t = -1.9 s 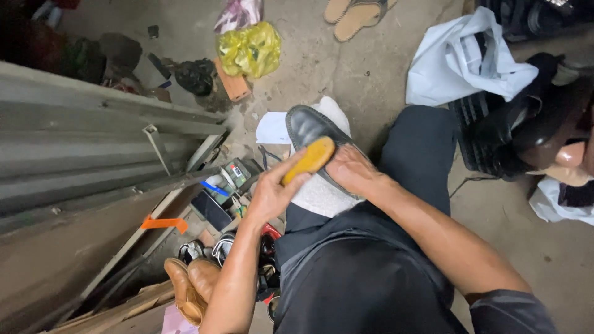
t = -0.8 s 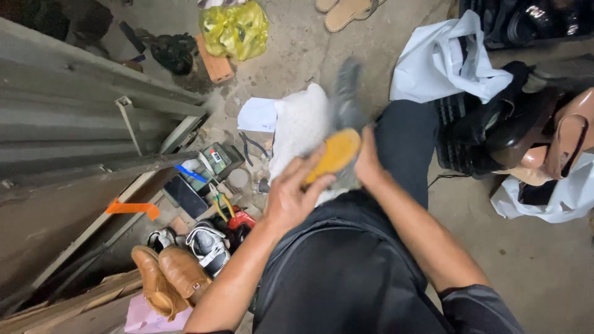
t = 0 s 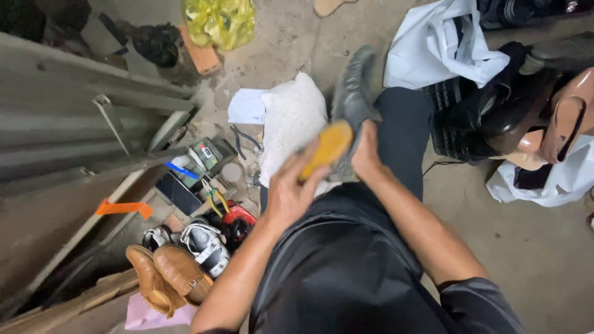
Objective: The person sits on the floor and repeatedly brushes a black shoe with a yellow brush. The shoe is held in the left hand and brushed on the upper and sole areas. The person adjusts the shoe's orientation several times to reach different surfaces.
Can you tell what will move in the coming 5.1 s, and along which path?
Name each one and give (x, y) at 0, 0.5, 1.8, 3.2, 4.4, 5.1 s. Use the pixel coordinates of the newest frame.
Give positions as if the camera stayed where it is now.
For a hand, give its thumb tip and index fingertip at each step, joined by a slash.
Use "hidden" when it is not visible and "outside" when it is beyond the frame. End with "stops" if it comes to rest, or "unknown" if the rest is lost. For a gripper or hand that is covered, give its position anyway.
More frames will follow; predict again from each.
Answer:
yellow shoe brush: (328, 149) (339, 161) (274, 119) (296, 139) (273, 135) (281, 142)
black leather shoe: (354, 107) (364, 104) (318, 137) (314, 139) (356, 144) (356, 146)
left hand: (329, 172)/(318, 143) (334, 181)/(325, 151) (282, 144)/(268, 124) (300, 158)/(286, 131) (284, 157)/(271, 125) (285, 160)/(272, 132)
right hand: (344, 144)/(357, 117) (359, 126)/(373, 110) (320, 158)/(334, 166) (330, 105)/(296, 119) (311, 175)/(333, 176) (316, 172)/(322, 165)

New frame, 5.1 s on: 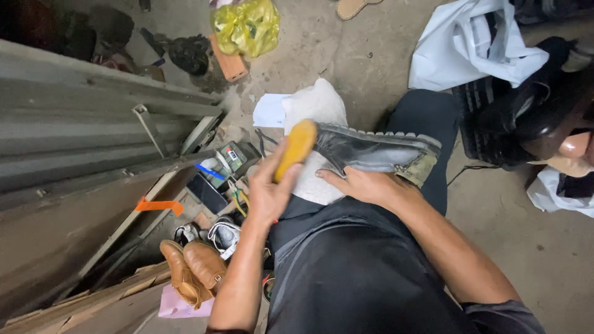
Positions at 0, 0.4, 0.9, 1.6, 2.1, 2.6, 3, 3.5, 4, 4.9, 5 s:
yellow shoe brush: (296, 149) (311, 160) (286, 149) (290, 134) (310, 162) (304, 157) (305, 148) (286, 139) (280, 134) (273, 137) (297, 146)
black leather shoe: (373, 153) (364, 154) (359, 114) (336, 167) (339, 172) (341, 168) (344, 169) (344, 170) (324, 137) (309, 137) (323, 130)
left hand: (300, 167)/(288, 140) (309, 179)/(300, 150) (291, 165)/(277, 138) (299, 158)/(289, 133) (309, 176)/(301, 147) (304, 172)/(293, 146) (311, 168)/(301, 141) (288, 155)/(272, 125) (288, 151)/(269, 125) (283, 151)/(265, 125) (296, 160)/(278, 132)
right hand: (333, 179)/(339, 171) (316, 175)/(344, 183) (326, 146)/(344, 146) (336, 115)/(316, 104) (349, 113)/(314, 112) (357, 111)/(324, 111) (347, 112)/(325, 121) (320, 150)/(310, 132) (305, 151)/(303, 137) (308, 154)/(310, 148) (307, 153)/(317, 151)

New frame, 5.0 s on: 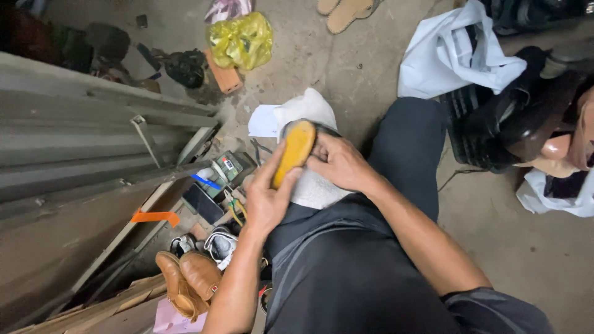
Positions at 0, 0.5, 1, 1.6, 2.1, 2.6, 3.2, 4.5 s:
yellow shoe brush: (295, 152) (275, 143) (289, 146) (283, 145) (277, 153) (279, 159) (300, 156) (335, 153)
black leather shoe: (320, 137) (308, 144) (319, 136) (323, 122) (323, 127) (315, 116) (335, 124) (366, 145)
left hand: (294, 166)/(277, 139) (283, 158)/(265, 132) (294, 161)/(277, 133) (288, 162)/(266, 131) (284, 170)/(265, 142) (283, 178)/(264, 148) (298, 174)/(285, 144) (335, 170)/(328, 142)
right hand: (305, 160)/(315, 158) (308, 159)/(322, 160) (312, 148)/(312, 143) (309, 144)/(308, 152) (304, 150)/(314, 151) (311, 151)/(327, 155) (330, 150)/(346, 157) (373, 161)/(381, 168)

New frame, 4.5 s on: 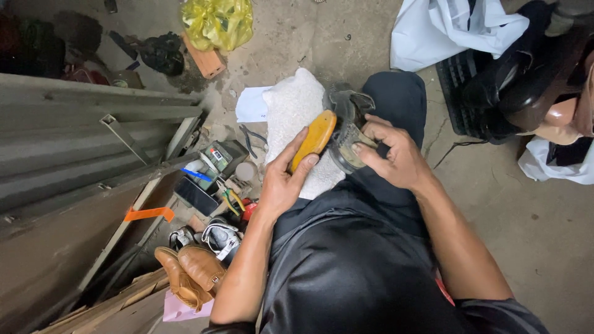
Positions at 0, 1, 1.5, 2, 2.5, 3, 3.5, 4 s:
yellow shoe brush: (314, 140) (345, 157) (343, 155) (355, 167) (329, 135) (307, 145) (271, 151) (279, 159)
black leather shoe: (348, 128) (359, 127) (361, 131) (356, 128) (356, 133) (339, 121) (295, 152) (291, 136)
left hand: (315, 159)/(306, 128) (345, 174)/(340, 143) (345, 173)/(337, 140) (357, 185)/(351, 149) (340, 161)/(329, 134) (311, 167)/(291, 125) (277, 175)/(269, 157) (275, 175)/(267, 155)
right hand: (356, 145)/(365, 152) (374, 164)/(372, 148) (375, 165)/(373, 148) (376, 164)/(371, 154) (376, 163)/(376, 160) (343, 151)/(351, 155) (315, 155)/(312, 143) (316, 159)/(314, 148)

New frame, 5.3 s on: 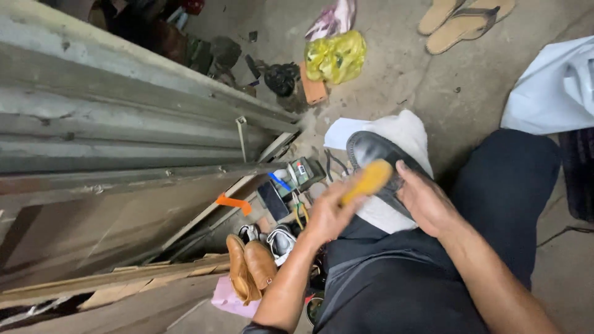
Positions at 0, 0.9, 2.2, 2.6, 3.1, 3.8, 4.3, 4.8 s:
yellow shoe brush: (366, 182) (364, 175) (389, 174) (378, 166) (380, 173) (367, 179) (352, 170) (345, 162)
black leather shoe: (388, 169) (392, 172) (388, 161) (394, 163) (398, 165) (406, 183) (402, 189) (403, 192)
left hand: (367, 198)/(361, 173) (368, 187)/(359, 161) (386, 182)/(380, 154) (380, 183)/(374, 157) (377, 187)/(371, 161) (362, 189)/(358, 162) (356, 185)/(350, 157) (351, 183)/(345, 156)
right hand: (393, 155)/(378, 170) (420, 139)/(388, 142) (435, 132)/(406, 139) (434, 137)/(392, 136) (431, 137)/(401, 138) (359, 195)/(379, 215) (351, 198)/(371, 211) (368, 211)/(352, 197)

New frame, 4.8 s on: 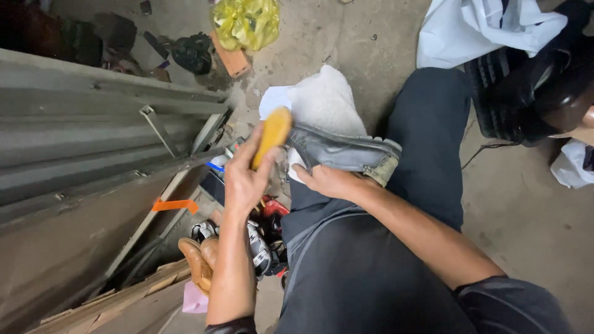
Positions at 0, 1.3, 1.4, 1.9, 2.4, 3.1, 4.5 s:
yellow shoe brush: (272, 136) (256, 166) (258, 171) (249, 191) (280, 156) (267, 130) (284, 139)
black leather shoe: (342, 152) (350, 131) (360, 133) (452, 145) (419, 112) (297, 124) (296, 126)
left hand: (284, 157)/(270, 130) (264, 180)/(238, 163) (265, 185)/(238, 168) (257, 213)/(229, 197) (284, 173)/(263, 151) (277, 140)/(258, 125) (284, 144)/(268, 128)
right hand: (313, 178)/(296, 169) (347, 122)/(334, 121) (370, 116)/(346, 115) (500, 122)/(430, 110) (455, 91)/(420, 91) (296, 97)/(298, 125) (292, 104)/(295, 125)

